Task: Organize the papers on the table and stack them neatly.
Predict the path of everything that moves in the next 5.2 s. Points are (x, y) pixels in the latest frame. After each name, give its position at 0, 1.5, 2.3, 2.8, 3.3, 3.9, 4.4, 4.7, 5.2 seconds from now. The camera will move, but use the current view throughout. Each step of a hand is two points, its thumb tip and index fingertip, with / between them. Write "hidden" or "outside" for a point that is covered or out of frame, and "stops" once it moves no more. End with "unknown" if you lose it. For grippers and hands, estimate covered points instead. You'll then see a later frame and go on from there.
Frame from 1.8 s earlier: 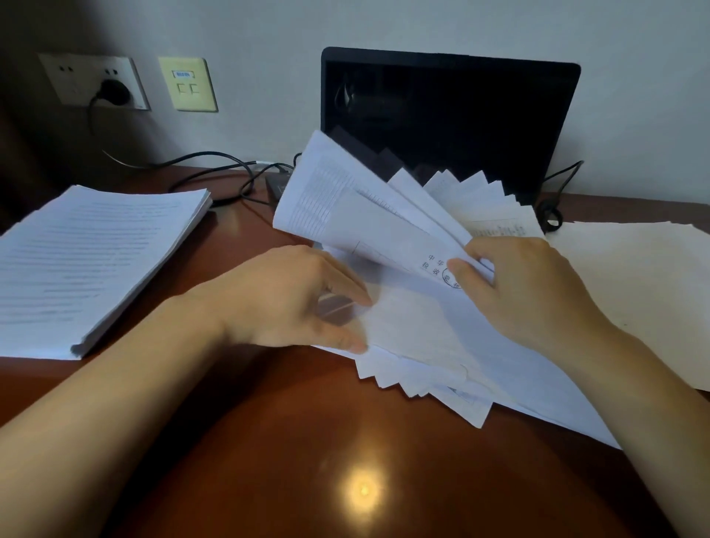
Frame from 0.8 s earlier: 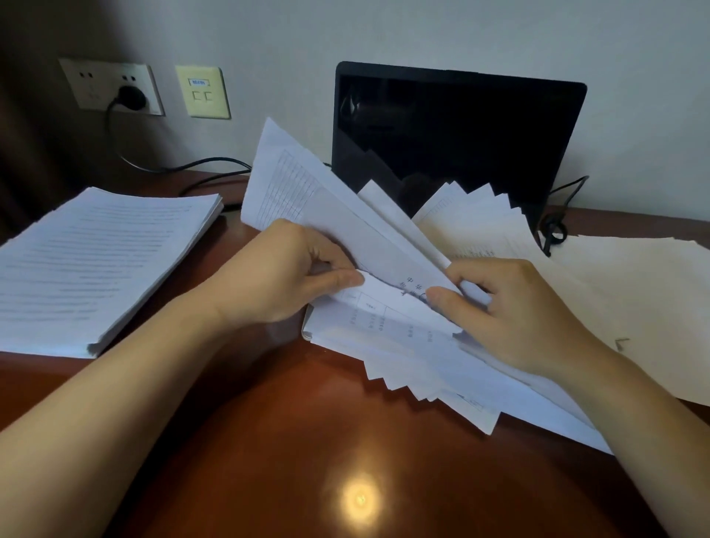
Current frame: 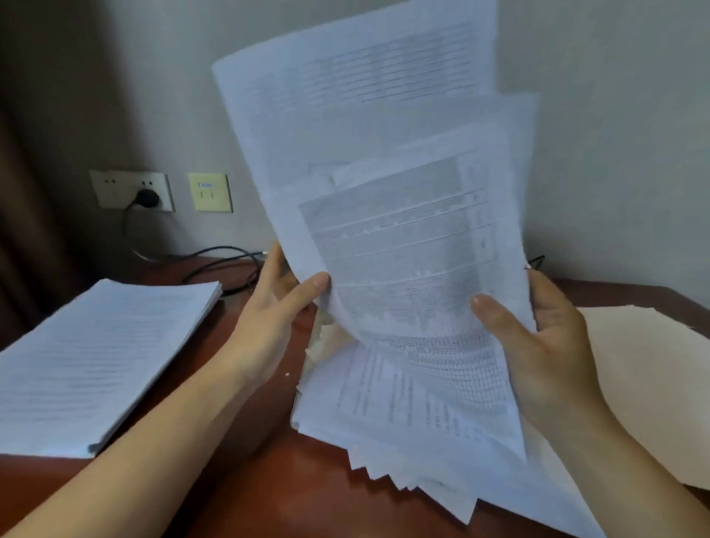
sheaf of papers with printed tables: (399, 227) (444, 268) (270, 309) (89, 355) (117, 355) stops
sheaf of papers with a blank outer page: (405, 416) (405, 416) (405, 416) (405, 416) (405, 416) (435, 359) (422, 358) (410, 357) (397, 359)
left hand: (330, 281)/(310, 231) (369, 273)/(374, 268) (199, 288)/(209, 281) outside/(33, 303) (130, 303)/(137, 295) (364, 445)/(374, 364) (355, 433)/(362, 361) (347, 421)/(355, 349) (345, 395)/(351, 390)
right hand: (479, 298)/(481, 267) (483, 290)/(508, 248) (332, 287)/(315, 281) (172, 349)/(149, 341) (208, 324)/(216, 333) (383, 414)/(382, 380) (394, 404)/(386, 389) (407, 385)/(397, 388) (423, 382)/(414, 381)

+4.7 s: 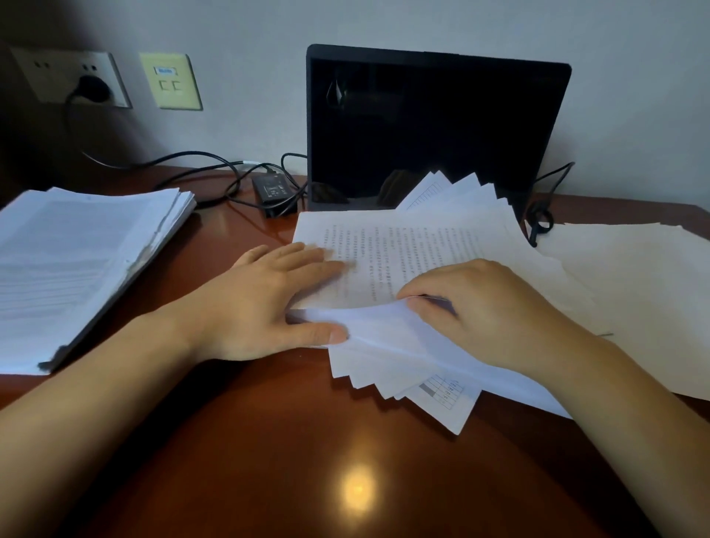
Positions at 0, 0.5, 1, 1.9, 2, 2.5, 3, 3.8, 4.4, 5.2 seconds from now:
sheaf of papers with a blank outer page: (416, 264) (403, 265) (409, 264) (419, 264) (398, 269) (401, 263) (398, 264) (382, 229) (450, 135) (414, 155)
left hand: (340, 336)/(350, 261) (338, 309)/(345, 304) (329, 301)/(334, 306) (334, 306)/(344, 292) (335, 294)/(334, 294) (332, 291)/(327, 258) (316, 309)/(323, 312) (303, 231)/(275, 212) (380, 179)/(366, 135) (340, 157)/(340, 124)
right hand: (410, 299)/(397, 303) (428, 295)/(419, 292) (381, 341)/(375, 291) (433, 268)/(443, 275) (414, 288)/(420, 295) (428, 276)/(443, 287) (435, 269)/(451, 285) (421, 273)/(443, 286) (537, 173)/(520, 148) (487, 203)/(503, 163)

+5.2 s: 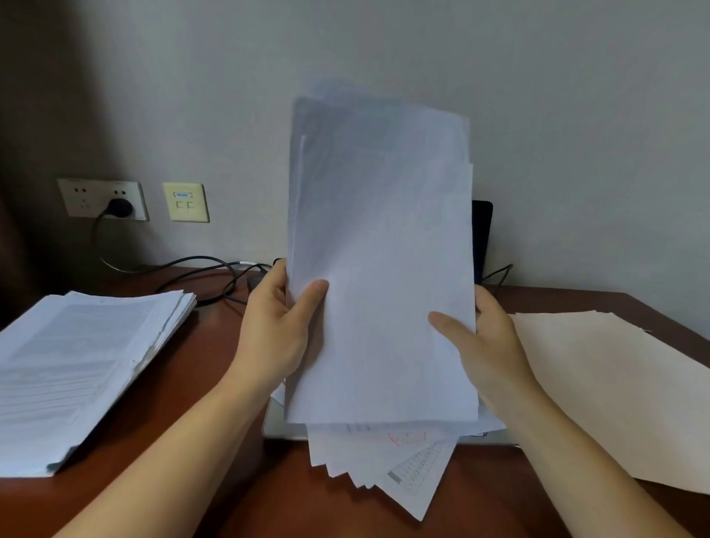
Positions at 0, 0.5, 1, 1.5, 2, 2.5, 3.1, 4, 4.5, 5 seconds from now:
sheaf of papers with a blank outer page: (380, 266) (403, 269) (380, 281) (181, 349) (105, 372) (85, 360) stops
sheaf of papers with a printed form: (372, 441) (372, 441) (372, 441) (372, 441) (372, 441) (372, 441) (377, 376) (366, 367) (349, 368) (352, 375)
left hand: (319, 281)/(319, 260) (340, 297)/(327, 265) (304, 276)/(309, 292) (52, 343)/(76, 338) outside (282, 381)/(294, 366) (349, 423)/(355, 411) (334, 400)/(344, 385) (330, 398)/(327, 407) (327, 402)/(329, 398)
right hand: (433, 312)/(441, 283) (436, 310)/(469, 279) (442, 290)/(432, 271) (228, 330)/(210, 332) (148, 326)/(162, 351) (341, 359)/(354, 363) (374, 430)/(363, 373) (398, 370)/(410, 376) (400, 381)/(374, 356) (374, 409)/(372, 410)

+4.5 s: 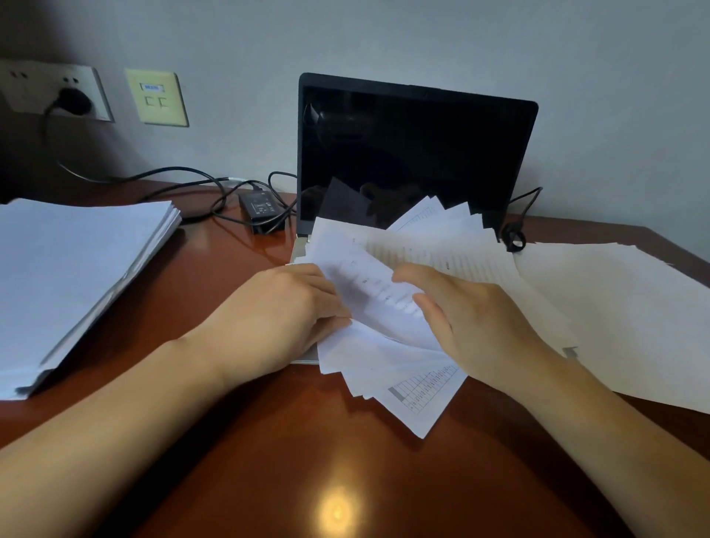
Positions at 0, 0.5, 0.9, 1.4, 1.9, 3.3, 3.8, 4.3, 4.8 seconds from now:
sheaf of papers with a printed form: (399, 272) (404, 280) (403, 273) (398, 266) (411, 279) (396, 269) (395, 237) (466, 62) (457, 101)
left hand: (346, 320)/(342, 330) (342, 325)/(344, 320) (355, 326)/(354, 300) (334, 316)/(334, 319) (336, 308)/(332, 313) (332, 302)/(341, 302) (332, 247)/(323, 226) (346, 179)/(300, 108) (338, 199)/(320, 140)
right hand: (423, 304)/(399, 275) (398, 332)/(391, 333) (422, 302)/(429, 311) (416, 305)/(421, 300) (400, 333)/(405, 328) (403, 313)/(419, 322) (438, 285)/(462, 306) (487, 175)/(480, 153) (482, 194)/(501, 153)

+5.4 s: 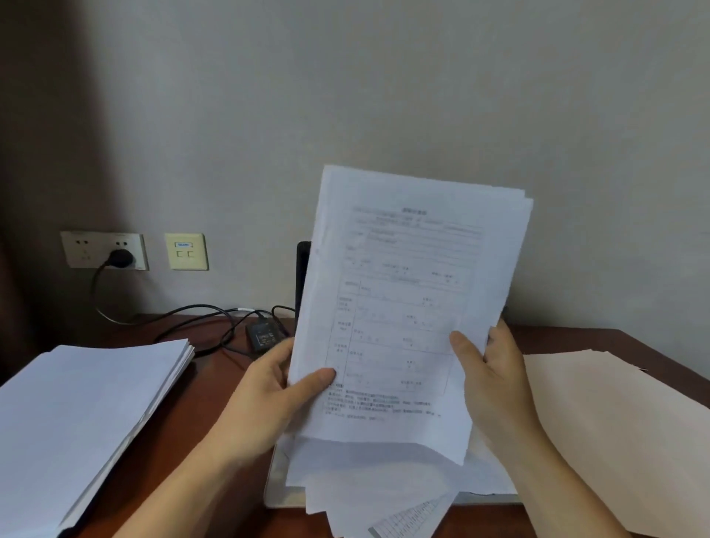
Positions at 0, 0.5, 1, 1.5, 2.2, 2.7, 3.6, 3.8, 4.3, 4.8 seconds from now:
sheaf of papers with a printed form: (405, 313) (366, 314) (364, 325) (358, 342) (87, 437) (42, 442) (95, 431) stops
sheaf of papers with printed paragraphs: (377, 471) (377, 471) (377, 471) (377, 471) (377, 471) (377, 471) (378, 455) (365, 463) (346, 464) (349, 451)
left hand: (327, 377)/(331, 349) (319, 373)/(314, 339) (307, 356)/(298, 316) (292, 353)/(299, 327) (8, 419)/(26, 415) outside (360, 493)/(367, 424) (354, 486)/(367, 453) (332, 439)/(336, 426) (342, 477)/(336, 476)
right hand: (453, 333)/(455, 303) (420, 369)/(413, 339) (415, 380)/(417, 338) (411, 365)/(405, 341) (186, 405)/(168, 387) (127, 415)/(154, 387) (373, 501)/(360, 445) (369, 487)/(356, 447) (378, 442)/(384, 452) (411, 403)/(408, 348)

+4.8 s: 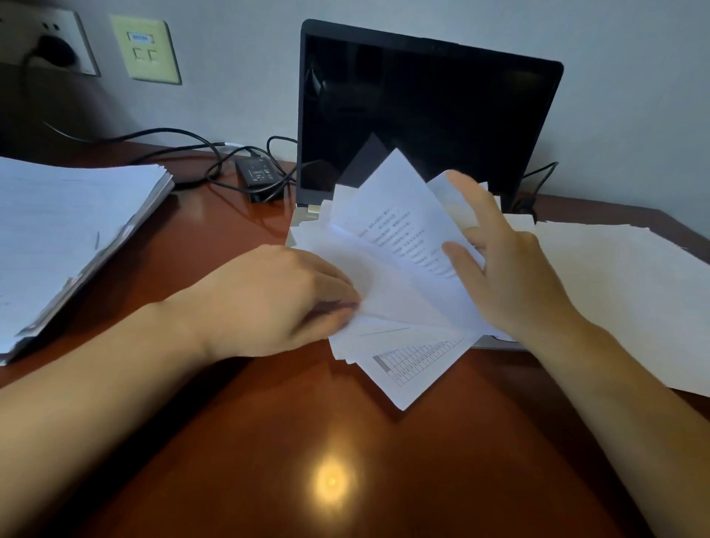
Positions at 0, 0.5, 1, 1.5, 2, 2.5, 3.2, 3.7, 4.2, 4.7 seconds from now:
sheaf of papers with printed paragraphs: (405, 244) (394, 263) (390, 248) (376, 263) (394, 245) (386, 265) (379, 263) (453, 72) (518, 16) (481, 82)
left hand: (358, 310)/(348, 312) (337, 288)/(325, 302) (334, 299)/(354, 239) (332, 269)/(328, 265) (350, 319)/(344, 302) (333, 304)/(318, 299) (323, 255)/(312, 249) (346, 198)/(328, 128) (348, 137)/(339, 90) (341, 175)/(345, 141)
right hand: (443, 244)/(453, 174) (399, 297)/(384, 290) (425, 255)/(431, 264) (389, 298)/(395, 296) (428, 258)/(452, 284) (406, 283)/(436, 305) (403, 296)/(400, 211) (492, 184)/(479, 162) (520, 166)/(545, 116) (485, 190)/(503, 148)

